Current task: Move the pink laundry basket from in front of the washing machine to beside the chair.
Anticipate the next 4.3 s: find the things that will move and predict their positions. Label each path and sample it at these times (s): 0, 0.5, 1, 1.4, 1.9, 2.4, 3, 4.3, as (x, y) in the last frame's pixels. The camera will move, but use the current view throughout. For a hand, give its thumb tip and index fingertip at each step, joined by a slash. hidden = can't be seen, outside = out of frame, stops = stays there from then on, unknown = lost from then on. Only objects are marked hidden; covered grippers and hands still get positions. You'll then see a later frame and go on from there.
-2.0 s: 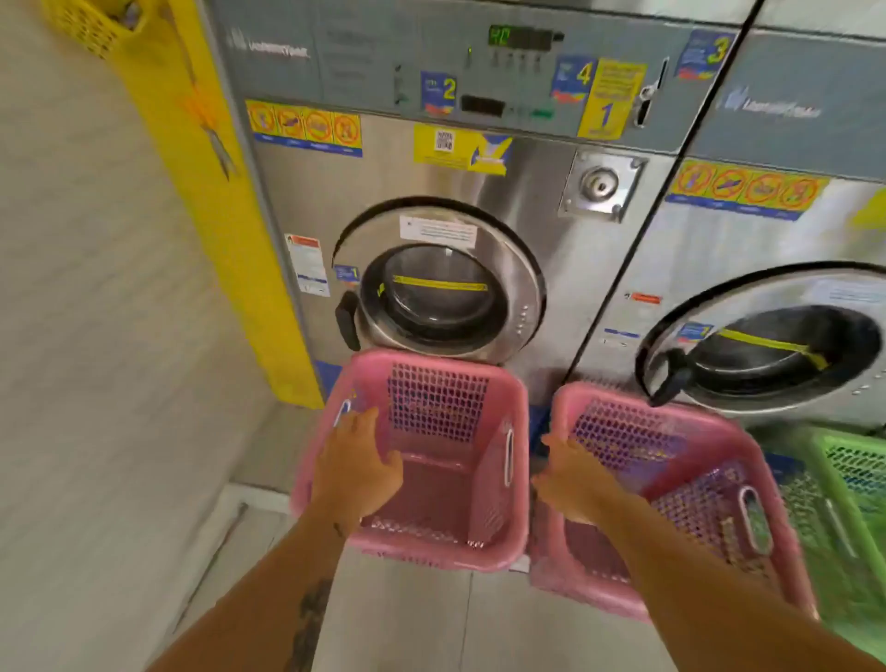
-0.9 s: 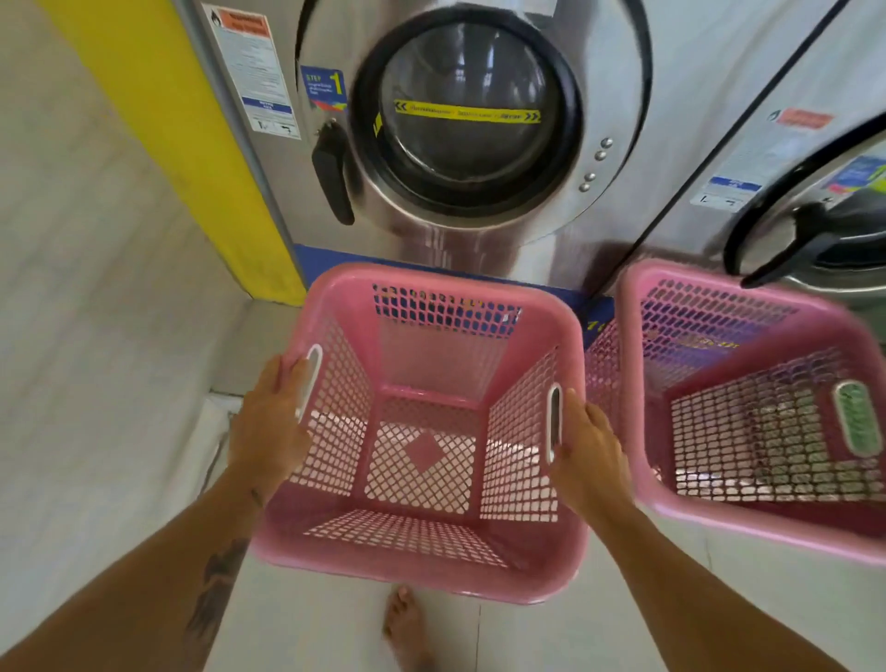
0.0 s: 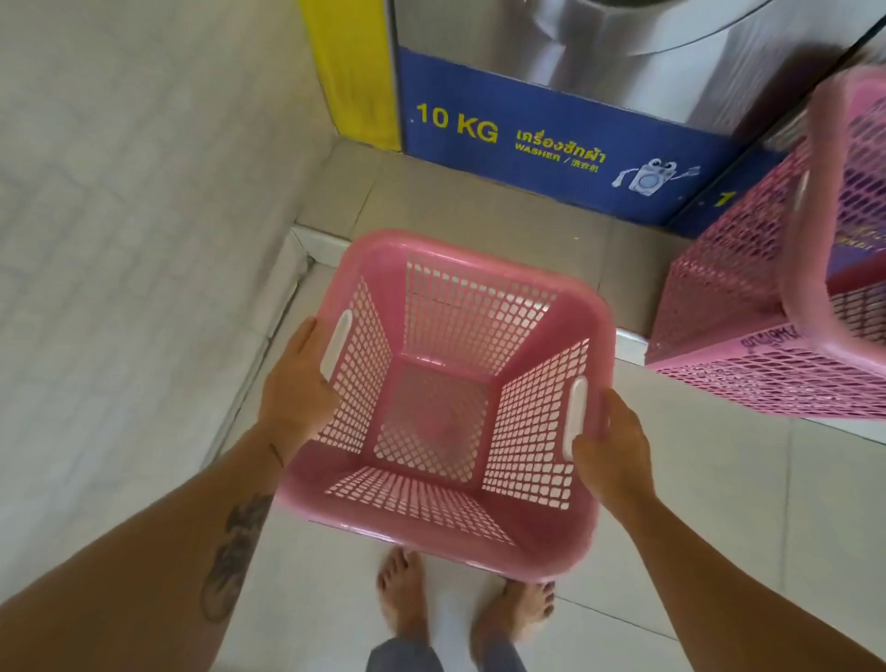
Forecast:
pink laundry basket: (446, 409) (463, 322) stops
pink laundry basket: (789, 277) (789, 277) (789, 277) (789, 277) (789, 277) outside outside (816, 495)
left hand: (327, 377)/(337, 313) (362, 378)/(389, 338) outside unknown
right hand: (574, 430)/(582, 396) (639, 451)/(656, 395) unknown

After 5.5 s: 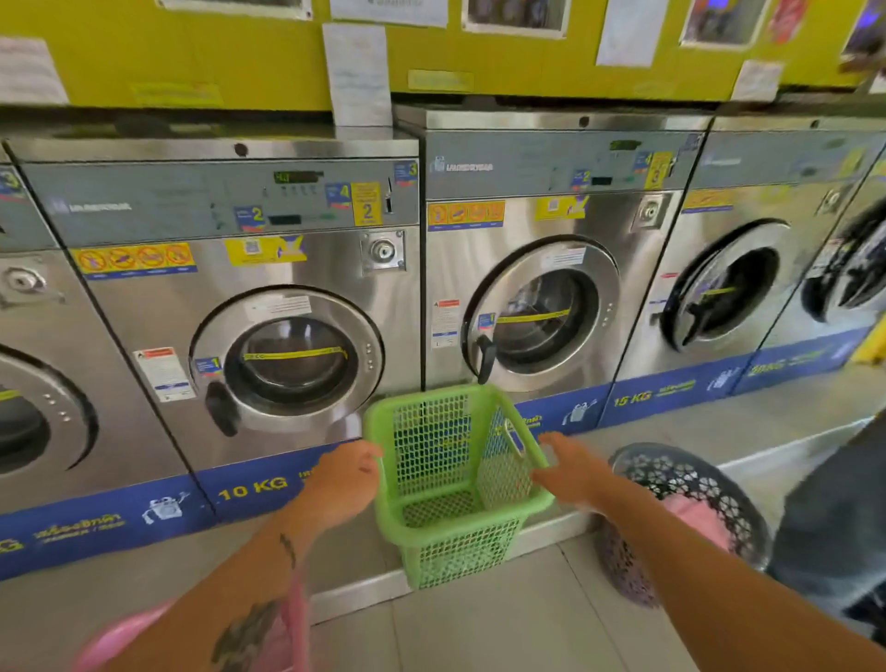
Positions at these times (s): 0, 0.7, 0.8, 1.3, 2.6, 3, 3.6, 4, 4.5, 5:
green laundry basket: (454, 478) (454, 478) (454, 478) (453, 469) (468, 615) (455, 616) (456, 624) stops
left hand: (369, 465)/(386, 454) (406, 430)/(392, 420) (400, 443)/(387, 428) (385, 486)/(370, 447) (378, 638)/(365, 583) (370, 644)/(358, 601) (369, 600)/(374, 578) (343, 592)/(351, 582) outside outside
right hand: (535, 473)/(542, 437) (528, 424)/(529, 401) (523, 432)/(522, 411) (519, 453)/(511, 417) (540, 583)/(535, 545) (525, 595)/(528, 553) (513, 567)/(506, 532) (516, 549)/(508, 512) (362, 603)/(352, 549) outside

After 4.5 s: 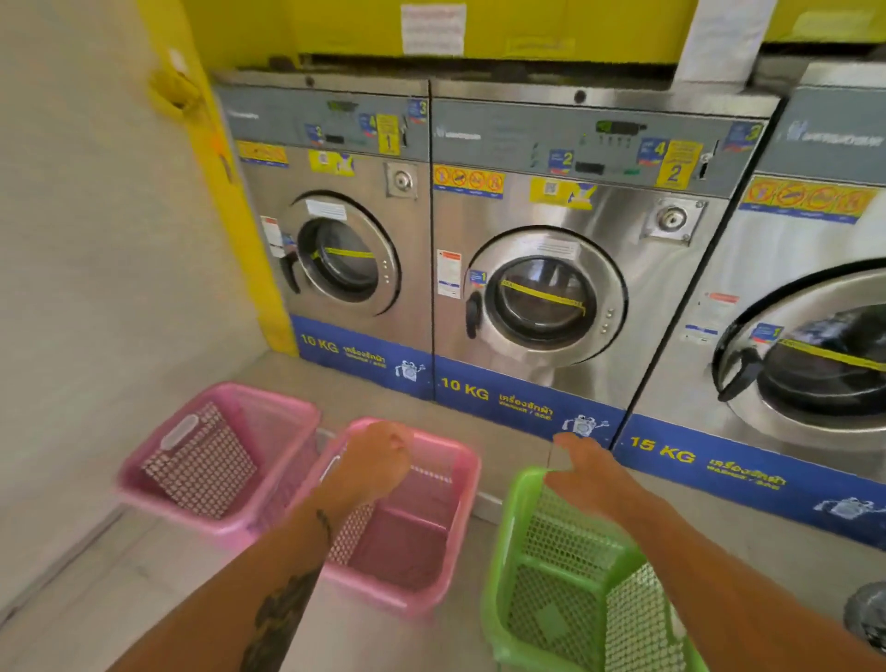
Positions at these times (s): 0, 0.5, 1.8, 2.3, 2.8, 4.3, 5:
pink laundry basket: (221, 464) (221, 464) (246, 479) (240, 476) (169, 468) hidden hidden
left hand: (407, 449)/(416, 453) (118, 412)/(140, 417) (175, 433)/(183, 399) (161, 428)/(171, 393) (44, 405)/(47, 375) unknown
right hand: (550, 478)/(553, 443) (287, 412)/(312, 393) (268, 452)/(286, 424) (271, 438)/(287, 404) (221, 395)/(228, 367) unknown

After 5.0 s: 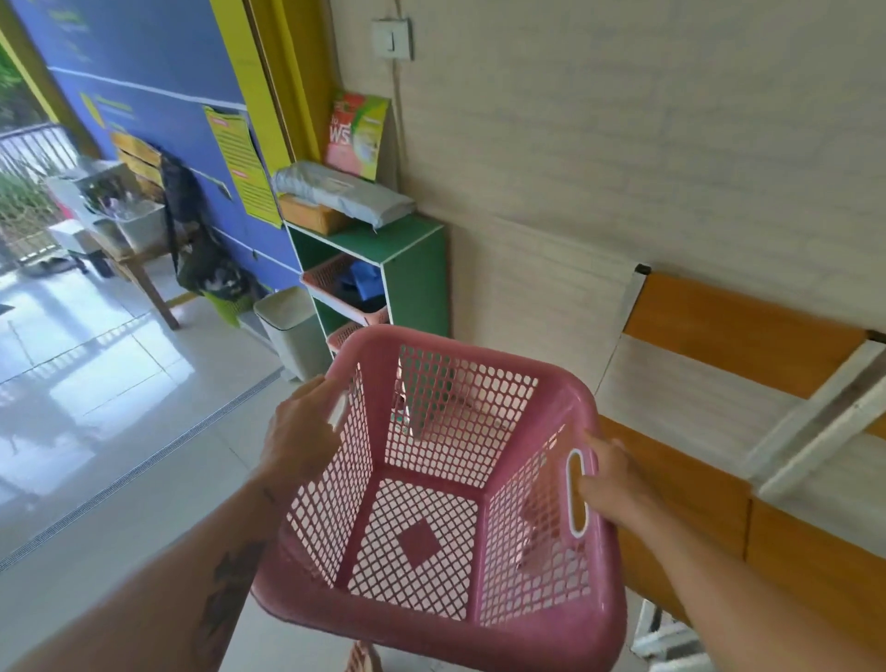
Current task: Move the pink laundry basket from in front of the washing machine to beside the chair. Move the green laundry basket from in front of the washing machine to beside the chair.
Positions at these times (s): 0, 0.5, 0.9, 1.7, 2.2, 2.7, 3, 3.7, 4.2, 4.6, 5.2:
pink laundry basket: (443, 502) (417, 391) (439, 403) (432, 518) stops
left hand: (329, 423)/(352, 368) (362, 347)/(382, 326) (402, 360)/(410, 350) (430, 352)/(443, 353) (578, 401)/(597, 419) outside unknown
right hand: (587, 475)/(581, 425) (524, 421)/(536, 391) (500, 427)/(523, 414) (492, 404)/(526, 411) (630, 615)/(718, 638) unknown

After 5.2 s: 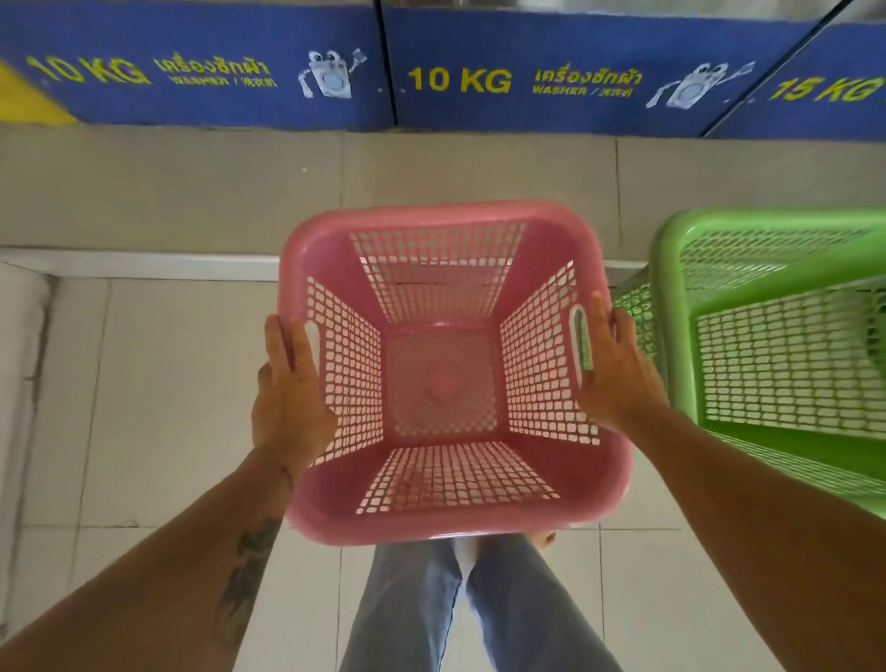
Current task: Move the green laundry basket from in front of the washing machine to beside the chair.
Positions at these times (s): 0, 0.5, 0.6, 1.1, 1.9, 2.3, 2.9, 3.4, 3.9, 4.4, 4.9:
pink laundry basket: (450, 374) (469, 439) (466, 460) hidden hidden hidden hidden hidden outside hidden hidden
left hand: (343, 397)/(294, 322) (193, 441)/(111, 322) (35, 541)/outside unknown
right hand: (595, 389)/(592, 295) (819, 386)/(809, 171) outside unknown

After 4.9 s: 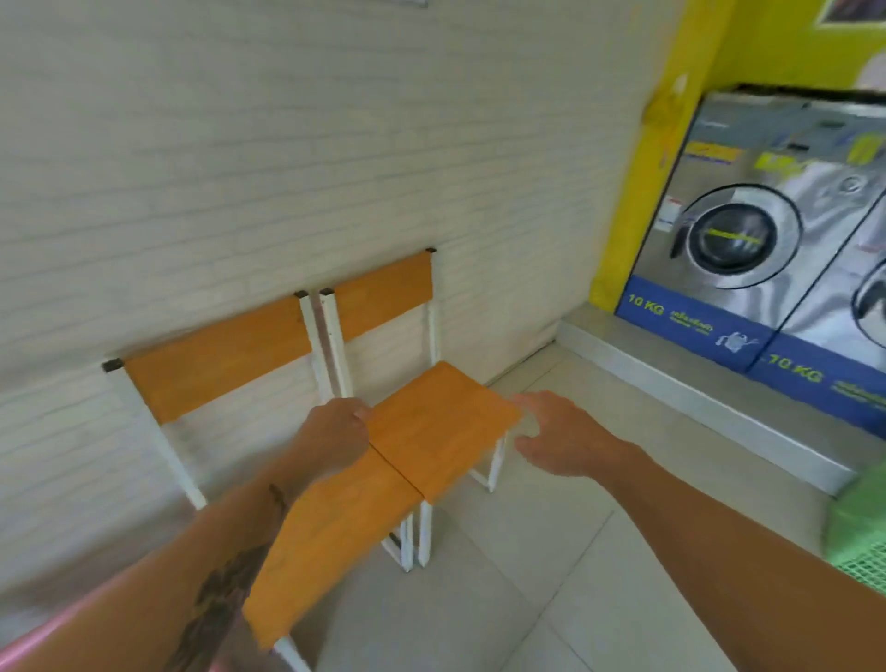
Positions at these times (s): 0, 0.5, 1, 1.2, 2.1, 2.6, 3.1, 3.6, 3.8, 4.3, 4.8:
green laundry basket: (861, 527) (861, 527) (861, 527) (861, 527) (861, 527) (861, 527) outside outside outside (793, 501) (662, 658)
left hand: (370, 412)/(386, 411) (679, 321)/(692, 324) (852, 303)/(856, 314) outside outside outside outside outside outside outside outside
right hand: (527, 433)/(521, 389) (835, 375)/(839, 346) outside outside outside outside outside outside outside outside outside/(873, 469)

